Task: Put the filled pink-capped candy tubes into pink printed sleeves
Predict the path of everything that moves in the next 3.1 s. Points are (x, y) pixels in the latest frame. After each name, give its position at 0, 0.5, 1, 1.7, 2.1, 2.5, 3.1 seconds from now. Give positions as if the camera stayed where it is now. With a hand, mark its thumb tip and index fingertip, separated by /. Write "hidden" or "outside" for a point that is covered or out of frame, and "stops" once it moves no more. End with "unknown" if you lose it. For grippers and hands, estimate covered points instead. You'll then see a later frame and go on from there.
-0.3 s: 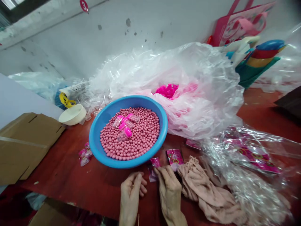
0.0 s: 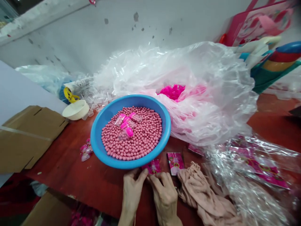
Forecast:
pink printed sleeve: (152, 168) (142, 178) (117, 194) (94, 165) (92, 158) (90, 154) (102, 155)
pink-capped candy tube: (127, 134) (127, 134) (127, 134) (127, 134) (119, 136) (111, 154) (114, 175)
left hand: (148, 168)/(148, 171) (140, 176)/(140, 175) (110, 189)/(111, 187) (92, 160)/(91, 157) (92, 154)/(84, 153) (88, 151)/(82, 150) (91, 154)/(96, 153)
right hand: (154, 177)/(148, 175) (148, 184)/(147, 194) (125, 199)/(127, 192) (125, 134)/(129, 132) (114, 133)/(116, 126) (105, 146)/(110, 150) (109, 171)/(116, 151)

